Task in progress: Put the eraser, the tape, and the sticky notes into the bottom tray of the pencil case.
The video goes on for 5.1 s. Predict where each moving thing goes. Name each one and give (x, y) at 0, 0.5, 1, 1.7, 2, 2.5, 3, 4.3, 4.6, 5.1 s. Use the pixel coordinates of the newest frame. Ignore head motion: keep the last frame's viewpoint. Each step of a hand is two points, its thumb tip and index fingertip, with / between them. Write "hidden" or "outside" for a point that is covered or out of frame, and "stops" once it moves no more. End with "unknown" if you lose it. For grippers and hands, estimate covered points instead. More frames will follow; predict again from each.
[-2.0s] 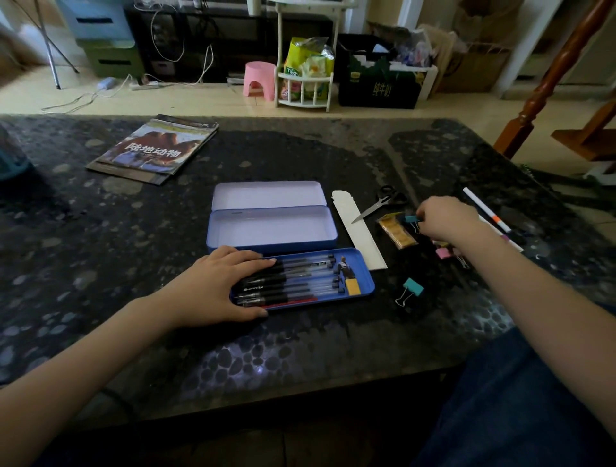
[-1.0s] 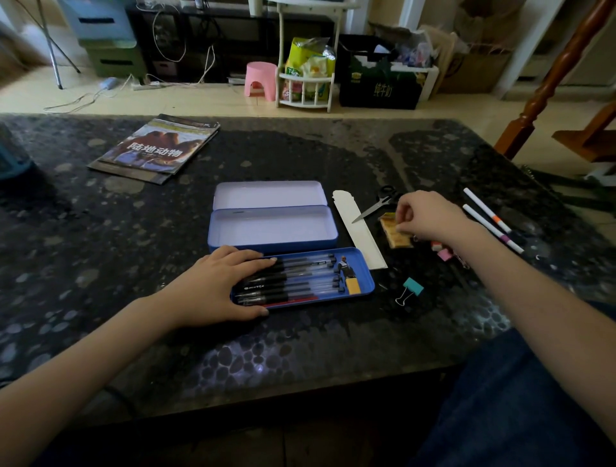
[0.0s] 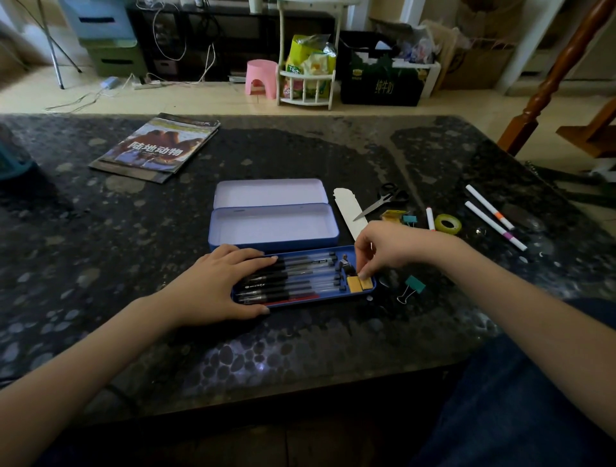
yellow-green tape roll: (448, 224) (448, 224) (448, 224) (403, 241) (383, 248) (351, 260) stops
small pink eraser: (447, 251) (447, 251) (447, 251) (447, 251) (447, 251) (447, 251) (447, 251) (443, 256) (442, 255) (380, 232)
right hand: (354, 275)/(355, 272) (351, 277)/(357, 272) (345, 256)/(364, 263) (434, 238)/(436, 226) (425, 219)/(426, 219) (343, 273)/(332, 251) (342, 270)/(333, 244) (441, 259)/(449, 249) (439, 259)/(454, 251) (376, 238)/(380, 233)

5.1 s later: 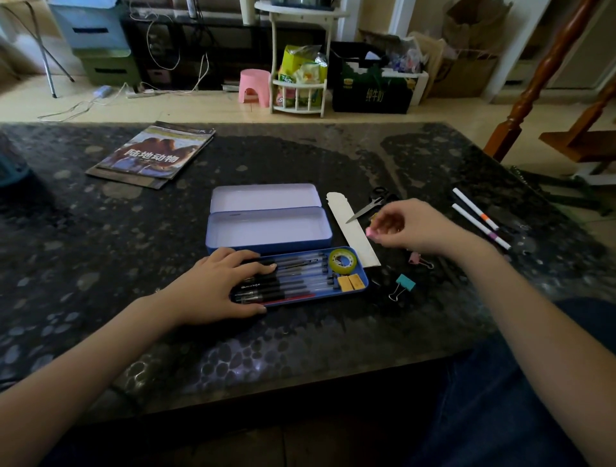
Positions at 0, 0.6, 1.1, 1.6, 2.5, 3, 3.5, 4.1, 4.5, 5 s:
small pink eraser: (372, 233) (343, 257) (341, 258) (340, 259) (340, 261) (335, 260) stops
blue inner tray with pens: (298, 278) (298, 278) (298, 278) (298, 278) (298, 278) (298, 278) (298, 278) (298, 278) (286, 280) (276, 267)
blue hinged pencil case: (269, 216) (269, 216) (269, 216) (269, 216) (269, 216) (269, 216) (269, 216) (269, 216) (269, 217) (239, 178)
left hand: (267, 311)/(276, 265) (266, 307)/(277, 264) (265, 306)/(276, 263) (265, 306)/(276, 265) (266, 306)/(276, 264) (266, 307)/(276, 265) (266, 305)/(276, 264) (267, 311)/(272, 251) (225, 262)/(230, 246) (202, 213)/(198, 215)
right hand: (368, 239)/(372, 234) (343, 259)/(343, 255) (358, 247)/(341, 248) (361, 255)/(345, 260) (355, 252)/(340, 256) (380, 220)/(368, 233) (407, 250)/(396, 233) (336, 249)/(332, 222) (309, 296)/(305, 239) (308, 288)/(300, 230)

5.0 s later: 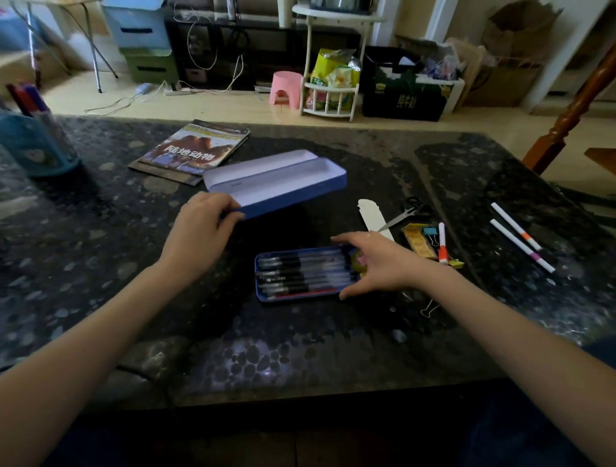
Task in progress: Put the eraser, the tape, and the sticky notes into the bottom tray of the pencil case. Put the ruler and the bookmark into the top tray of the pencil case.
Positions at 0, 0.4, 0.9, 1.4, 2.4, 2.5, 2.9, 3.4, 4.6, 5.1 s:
blue inner tray with pens: (313, 273) (285, 229) (293, 217) stops
blue hinged pencil case: (276, 181) (279, 177) (314, 252) (311, 267) stops
green bookmark: hidden hidden hidden hidden (316, 250) (303, 259) (310, 260) (324, 275) (312, 305) hidden
blue bookmark: hidden hidden hidden hidden hidden hidden (286, 262) (243, 221) (317, 225) (309, 304)
dark red bookmark: hidden hidden hidden hidden hidden hidden (266, 250) (225, 225) (268, 253) (227, 213)
orange bookmark: hidden hidden hidden hidden hidden hidden hidden hidden (259, 262) (224, 230)
pink bookmark with white back: (374, 221) (374, 221) (374, 221) (377, 235) hidden hidden hidden hidden hidden hidden
left hand: (239, 213)/(235, 215) (238, 212)/(235, 213) (262, 289)/(263, 286) (269, 315)/(269, 307) (302, 254)/(312, 236) (301, 257)/(313, 241) (305, 260)/(304, 254) (238, 214)/(242, 211) (254, 238)/(260, 235) (214, 209)/(213, 211)
right hand: (337, 296)/(331, 236) (311, 245)/(317, 206) (364, 242)/(366, 241) (376, 253)/(406, 235) (325, 280)/(316, 270) (322, 285)/(315, 279) (311, 281)/(315, 279) (343, 268)/(332, 263) (326, 245)/(327, 244) (328, 293)/(321, 290)

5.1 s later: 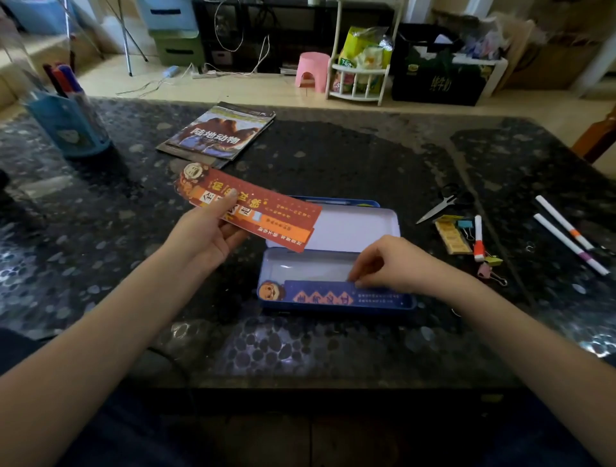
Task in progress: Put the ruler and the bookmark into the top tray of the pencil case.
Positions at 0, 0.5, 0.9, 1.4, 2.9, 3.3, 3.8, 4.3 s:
blue bookmark: (333, 296) (333, 299) (360, 300) (360, 300) hidden hidden hidden hidden
dark red bookmark: (252, 197) (277, 210) (312, 232) (343, 283) (336, 300) (336, 300) hidden hidden
orange bookmark: (248, 215) (266, 229) (294, 240) (255, 224) (332, 239) (347, 279) (337, 298) (337, 300)
red bookmark with yellow lettering: (245, 225) (258, 237) (273, 237) (238, 233) (269, 246) (265, 236) (270, 235) (284, 242)
pink bookmark with white back: hidden hidden hidden hidden hidden (228, 229) (245, 239) (253, 242)
left hand: (239, 193)/(238, 195) (266, 200)/(264, 199) (302, 220)/(295, 209) (248, 204)/(243, 206) (261, 236)/(271, 225) (254, 224)/(250, 220) (260, 223)/(256, 220) (278, 229)/(272, 227)
right hand: (353, 284)/(346, 282) (341, 292)/(343, 280) (322, 262)/(325, 259) (356, 272)/(353, 273) (342, 252)/(342, 245) (357, 272)/(360, 269) (350, 290)/(337, 282) (325, 255)/(327, 255)

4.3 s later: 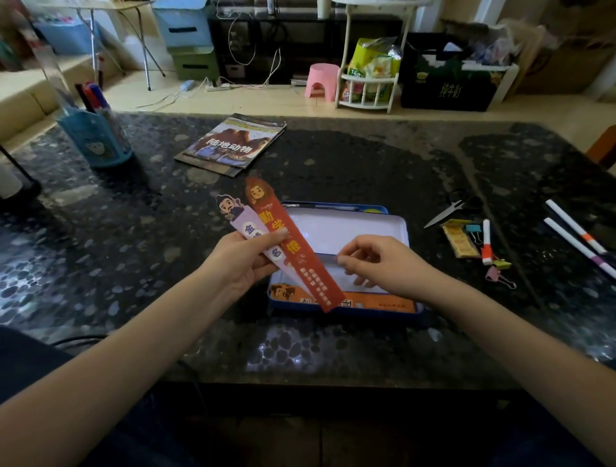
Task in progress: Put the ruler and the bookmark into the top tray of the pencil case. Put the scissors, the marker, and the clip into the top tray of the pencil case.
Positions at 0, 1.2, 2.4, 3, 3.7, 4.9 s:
red bookmark with yellow lettering: (294, 245) (335, 293) (316, 296) (343, 299) hidden hidden
pink bookmark with white back: (265, 245) (273, 234) (282, 240) (323, 255) (343, 301) (344, 301)
black-handled scissors: (452, 208) (452, 208) (452, 208) (452, 208) (452, 208) (431, 222)
left hand: (288, 232)/(283, 231) (271, 221)/(272, 218) (276, 230)/(281, 225) (300, 240)/(300, 233) (301, 292)/(300, 279) (293, 295)/(306, 288)
right hand: (333, 257)/(335, 257) (345, 282)/(340, 281) (324, 306)/(313, 297) (351, 261)/(348, 260) (373, 299)/(365, 289) (450, 220)/(426, 208)

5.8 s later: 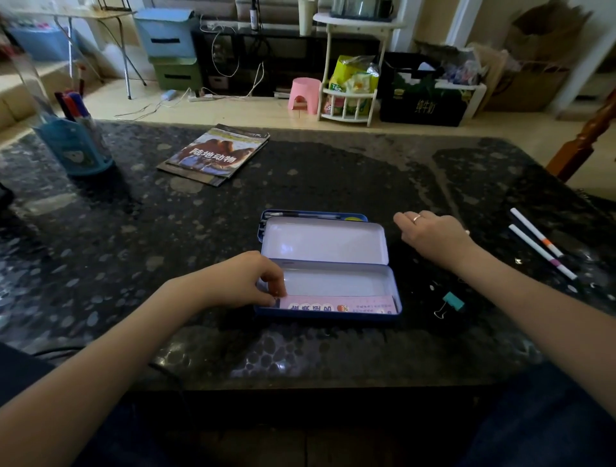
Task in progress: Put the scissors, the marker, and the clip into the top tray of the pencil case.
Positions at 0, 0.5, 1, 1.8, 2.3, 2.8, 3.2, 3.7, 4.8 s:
black-handled scissors: hidden hidden hidden (348, 294) (354, 295) (360, 297) (360, 297) (375, 300) (375, 300)
left hand: (280, 301)/(289, 297) (306, 262)/(313, 245) (303, 267)/(306, 259) (297, 285)/(292, 284) (301, 296)/(300, 295) (304, 306)/(307, 302) (311, 303)/(309, 304) (309, 310)/(310, 304) (286, 283)/(280, 277)
right hand: (408, 239)/(400, 215) (357, 211)/(356, 210) (288, 248)/(286, 240) (370, 291)/(345, 270) (379, 284)/(358, 279) (376, 306)/(354, 285) (373, 302)/(352, 286) (410, 234)/(395, 229) (454, 259)/(444, 231)

